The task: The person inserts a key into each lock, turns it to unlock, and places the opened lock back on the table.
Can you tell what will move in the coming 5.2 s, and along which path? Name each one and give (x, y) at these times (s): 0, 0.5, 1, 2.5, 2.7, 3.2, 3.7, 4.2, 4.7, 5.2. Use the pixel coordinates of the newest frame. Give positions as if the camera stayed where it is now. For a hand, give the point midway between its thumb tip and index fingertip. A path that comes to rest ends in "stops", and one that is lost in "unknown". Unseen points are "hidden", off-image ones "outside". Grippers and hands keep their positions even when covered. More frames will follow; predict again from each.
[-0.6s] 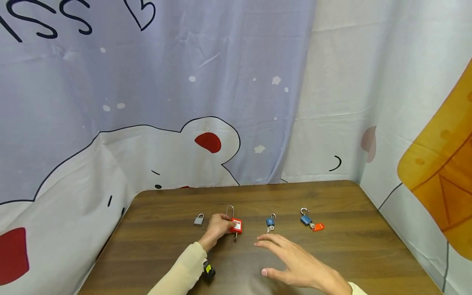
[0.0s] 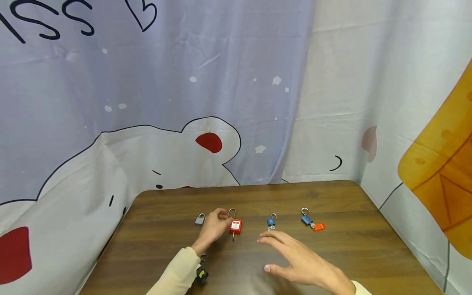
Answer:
bunch of silver keys: (202, 259) (202, 259) (202, 259) (202, 259) (192, 252) (191, 251) (192, 250) (192, 249) (188, 253) (186, 255)
left hand: (227, 213) (230, 209) (233, 213) (213, 206) (212, 207) unknown
right hand: (258, 252) (259, 245) (253, 234) (195, 249) (192, 251) (191, 251) (193, 251) (195, 251) (197, 256) (198, 256)

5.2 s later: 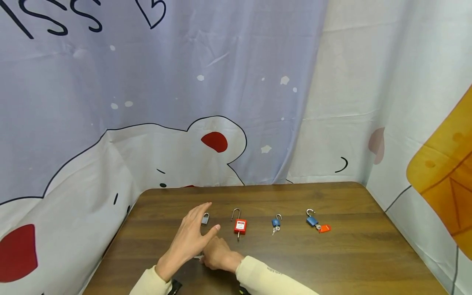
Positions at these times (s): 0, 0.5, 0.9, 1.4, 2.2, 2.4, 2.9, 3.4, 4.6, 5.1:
bunch of silver keys: (200, 257) (200, 257) (201, 257) (205, 253) (208, 242) (215, 234) (235, 216) (253, 205) (277, 216) (276, 220)
left hand: (214, 213) (214, 215) (214, 214) (213, 213) (207, 208) (206, 206) (211, 203) (224, 203) (269, 201) (271, 204)
right hand: (203, 256) (202, 253) (204, 255) (205, 250) (206, 232) (211, 225) (232, 210) (250, 198) (275, 206) (274, 210)

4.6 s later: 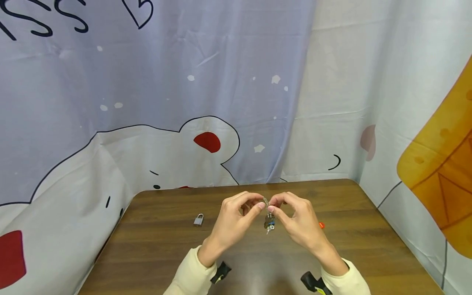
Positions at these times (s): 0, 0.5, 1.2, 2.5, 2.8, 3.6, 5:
bunch of silver keys: (268, 216) (268, 220) (268, 221) (261, 222) (260, 223) (265, 230) (263, 233)
left hand: (261, 201) (262, 204) (259, 210) (251, 215) (236, 207) (198, 208) (197, 216)
right hand: (266, 206) (265, 210) (264, 212) (259, 227) (259, 228) (266, 235) (265, 238)

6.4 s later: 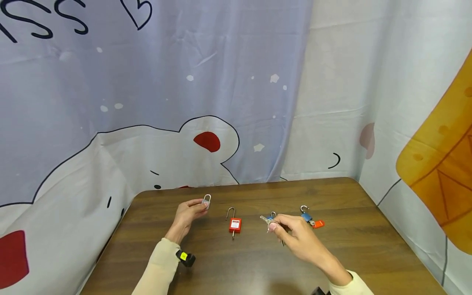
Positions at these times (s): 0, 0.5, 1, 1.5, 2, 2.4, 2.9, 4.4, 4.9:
small gray padlock: (206, 202) (212, 192) (221, 188) (234, 188) (243, 189) (245, 190) (250, 197) (252, 209) (253, 215)
bunch of silver keys: (268, 221) (269, 213) (269, 206) (263, 204) (258, 207) (257, 207) (258, 208) (256, 224) (254, 234)
left hand: (205, 201) (212, 193) (220, 187) (233, 187) (241, 190) (243, 193) (246, 196) (250, 206) (253, 215)
right hand: (268, 228) (269, 220) (267, 214) (260, 210) (256, 212) (255, 212) (254, 213) (254, 210) (254, 208)

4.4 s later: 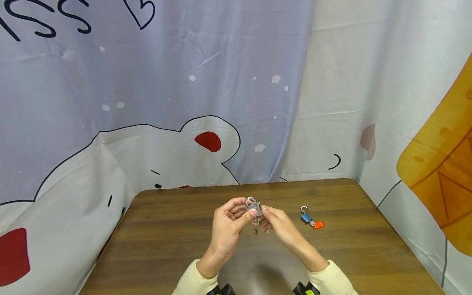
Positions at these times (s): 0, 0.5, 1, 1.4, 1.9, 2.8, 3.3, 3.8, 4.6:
small gray padlock: (254, 208) (255, 216) (257, 220) (257, 222) (254, 225) (233, 223) (217, 222) (212, 224) hidden
bunch of silver keys: (257, 224) (255, 234) (256, 238) (254, 242) (249, 241) (228, 238) (214, 235) (209, 243) hidden
left hand: (251, 206) (254, 215) (256, 219) (254, 219) (251, 221) (231, 219) (216, 217) (210, 220) unknown
right hand: (255, 209) (255, 208) (254, 210) (255, 211) (260, 217) (265, 210) (266, 218) (268, 226) unknown

